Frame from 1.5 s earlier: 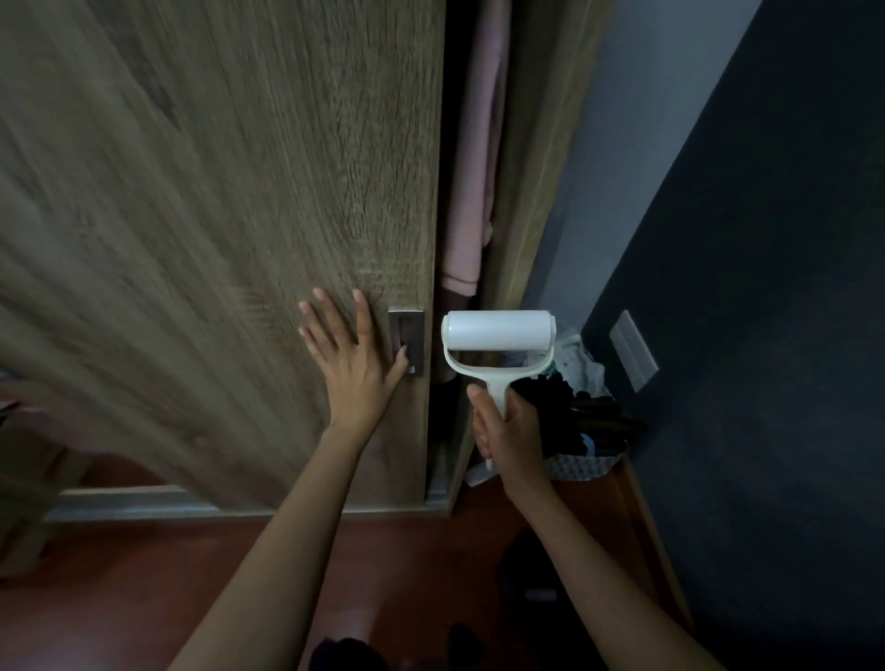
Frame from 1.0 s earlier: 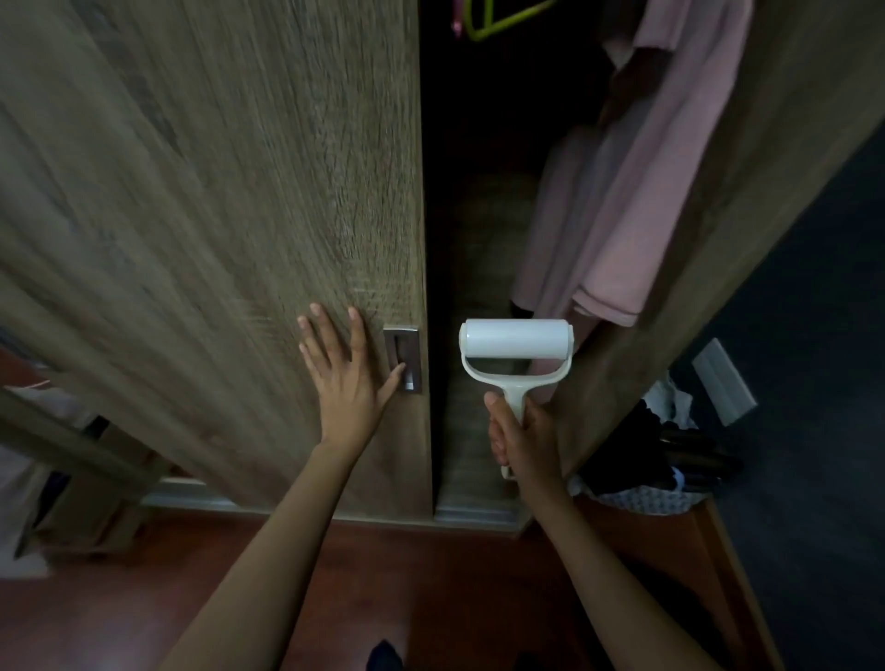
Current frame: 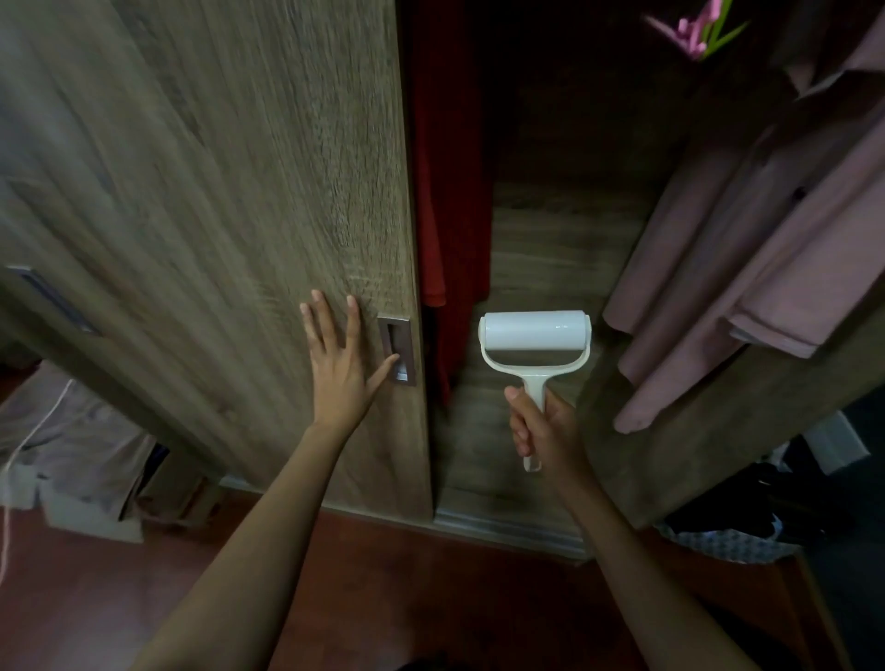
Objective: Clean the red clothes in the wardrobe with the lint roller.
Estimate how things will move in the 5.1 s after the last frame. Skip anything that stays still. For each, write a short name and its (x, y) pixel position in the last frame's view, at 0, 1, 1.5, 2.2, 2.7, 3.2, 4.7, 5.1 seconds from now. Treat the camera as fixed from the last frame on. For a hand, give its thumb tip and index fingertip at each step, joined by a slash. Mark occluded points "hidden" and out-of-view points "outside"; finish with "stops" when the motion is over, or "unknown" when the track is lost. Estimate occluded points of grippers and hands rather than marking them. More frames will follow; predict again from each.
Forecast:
wooden sliding wardrobe door: (228, 235) (147, 233) outside stops
white lint roller: (534, 368) (493, 359) (511, 348) (525, 319) (436, 237) (304, 116) (249, 48) (264, 74)
red polo shirt: (449, 194) (449, 194) (449, 194) (431, 144) (372, 97) (384, 80) (281, 40) (293, 50)
left hand: (397, 351)/(342, 296) (335, 344)/(273, 293) (347, 317)/(313, 268) (379, 270)/(390, 258) (189, 181)/(229, 188) outside/(67, 169) outside outside/(20, 185)
right hand: (505, 389)/(516, 411) (502, 378)/(470, 400) (517, 368)/(486, 390) (531, 341)/(498, 363) (452, 252)/(408, 283) (341, 137)/(296, 184) (289, 73)/(246, 134) (302, 92)/(260, 150)

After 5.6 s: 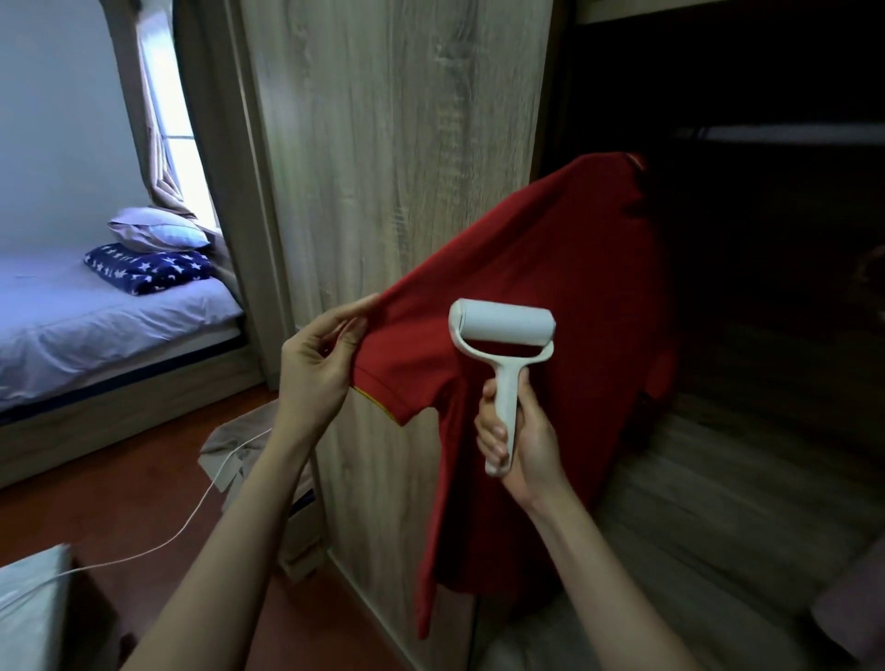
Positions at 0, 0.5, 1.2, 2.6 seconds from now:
white lint roller: (505, 360) (525, 312) (544, 311) (581, 287)
red polo shirt: (532, 353) (544, 338) (516, 338) (511, 339)
left hand: (366, 322)/(377, 299) (382, 363)/(385, 316) (376, 345)/(380, 306) (357, 352)/(364, 306)
right hand: (523, 366)/(486, 391) (541, 325)/(502, 349) (560, 327)/(524, 352) (575, 305)/(559, 326)

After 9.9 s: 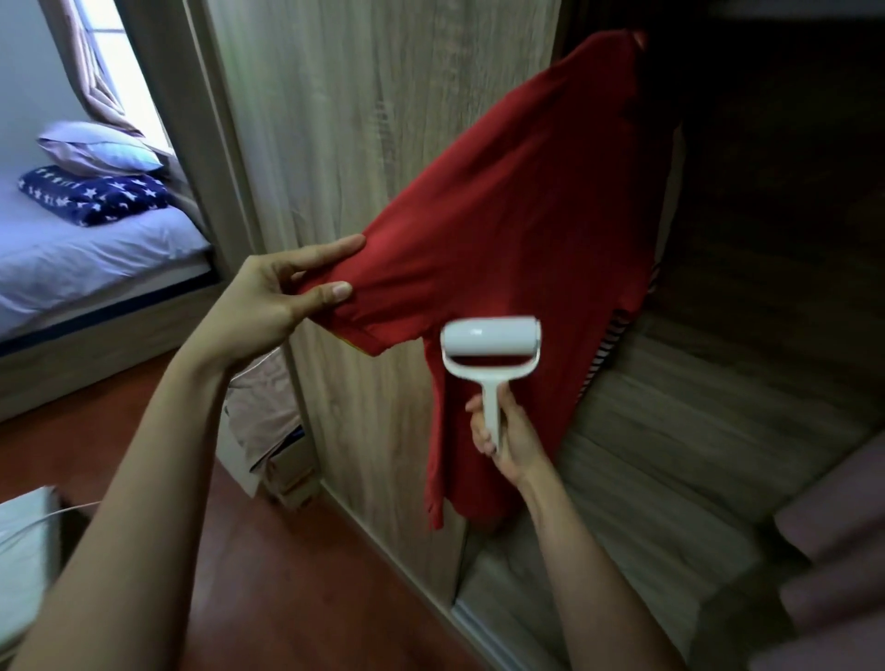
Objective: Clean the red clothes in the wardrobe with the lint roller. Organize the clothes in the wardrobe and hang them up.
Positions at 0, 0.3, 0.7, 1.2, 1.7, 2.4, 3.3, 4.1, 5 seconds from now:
white lint roller: (491, 371) (522, 317) (585, 381) (643, 445) outside hidden hidden hidden hidden
red polo shirt: (512, 249) (511, 240) (539, 284) (579, 288) (680, 75) stops
left hand: (354, 294)/(360, 244) (356, 297)/(366, 244) (433, 358)/(437, 310) (519, 429)/(530, 384) (575, 566)/(597, 544) unknown
right hand: (493, 383)/(464, 411) (540, 331)/(490, 363) (608, 405)/(553, 426) (669, 472)/(611, 482) outside unknown

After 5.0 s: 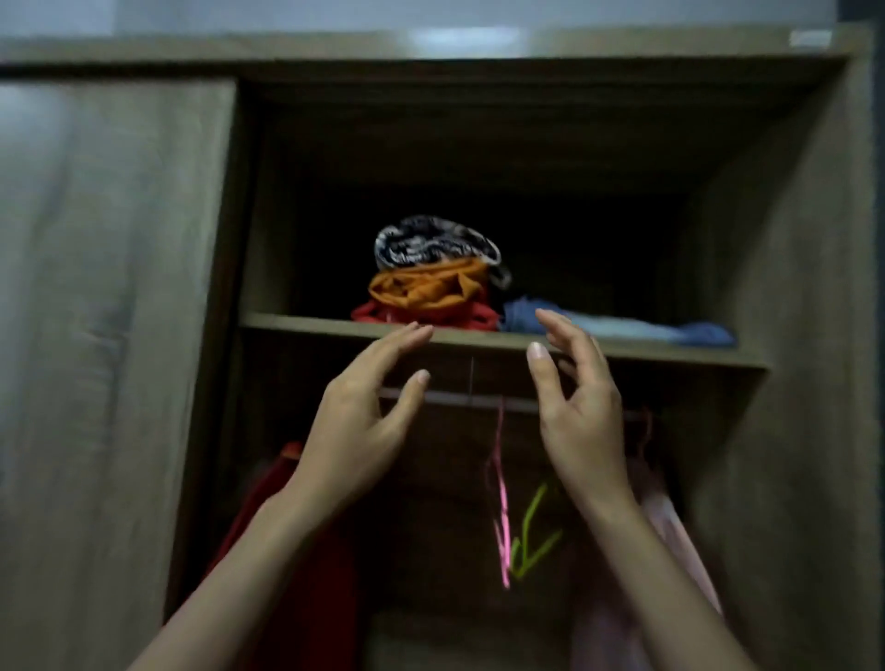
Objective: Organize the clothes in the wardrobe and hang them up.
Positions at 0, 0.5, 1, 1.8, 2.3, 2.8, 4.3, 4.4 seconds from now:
black-and-white patterned garment: (436, 244) (436, 244) (426, 242) (425, 254) (423, 261) (429, 236) (610, 291) (607, 292)
left hand: (426, 378)/(430, 327) (400, 230)/(381, 193) (401, 238)/(405, 224) (415, 241)/(398, 219) (411, 247)/(414, 252) (433, 260)/(419, 173) (587, 300)/(585, 256) (579, 299)/(583, 259)
right hand: (532, 348)/(533, 312) (481, 235)/(496, 231) (471, 234)/(461, 250) (457, 259)/(468, 265) (452, 269)/(468, 240) (465, 266)/(456, 221) (644, 310)/(651, 280) (644, 313)/(646, 286)

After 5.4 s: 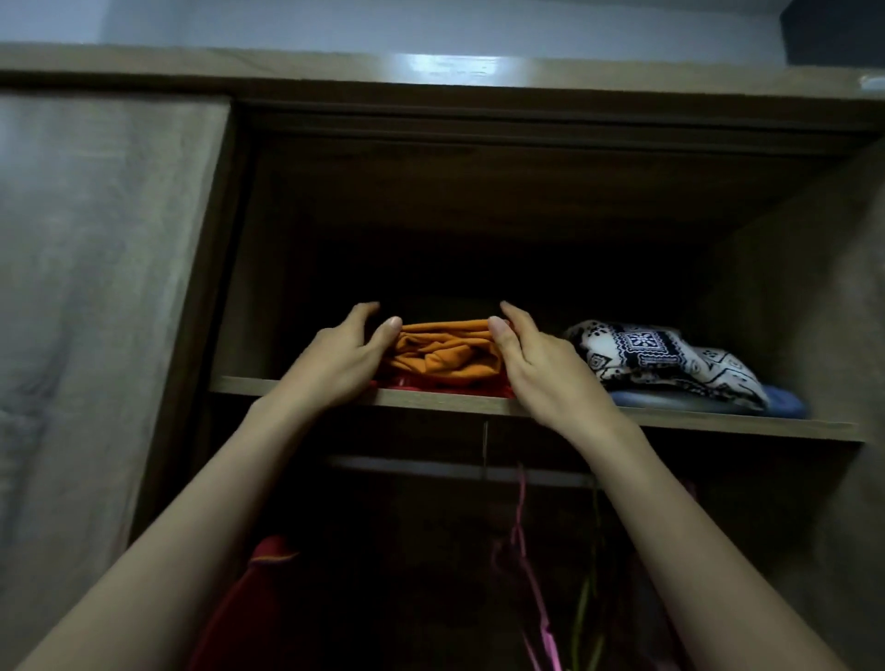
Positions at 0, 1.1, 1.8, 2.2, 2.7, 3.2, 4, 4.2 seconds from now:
orange garment: (445, 351) (440, 349) (453, 376) (443, 390) outside outside outside outside
left hand: (397, 320)/(383, 299) (417, 324)/(434, 301) (427, 334)/(427, 303) (434, 401)/(423, 323) outside/(451, 625) outside outside outside
right hand: (496, 323)/(500, 299) (487, 333)/(483, 317) (522, 357)/(498, 339) (515, 418)/(505, 384) outside outside outside outside

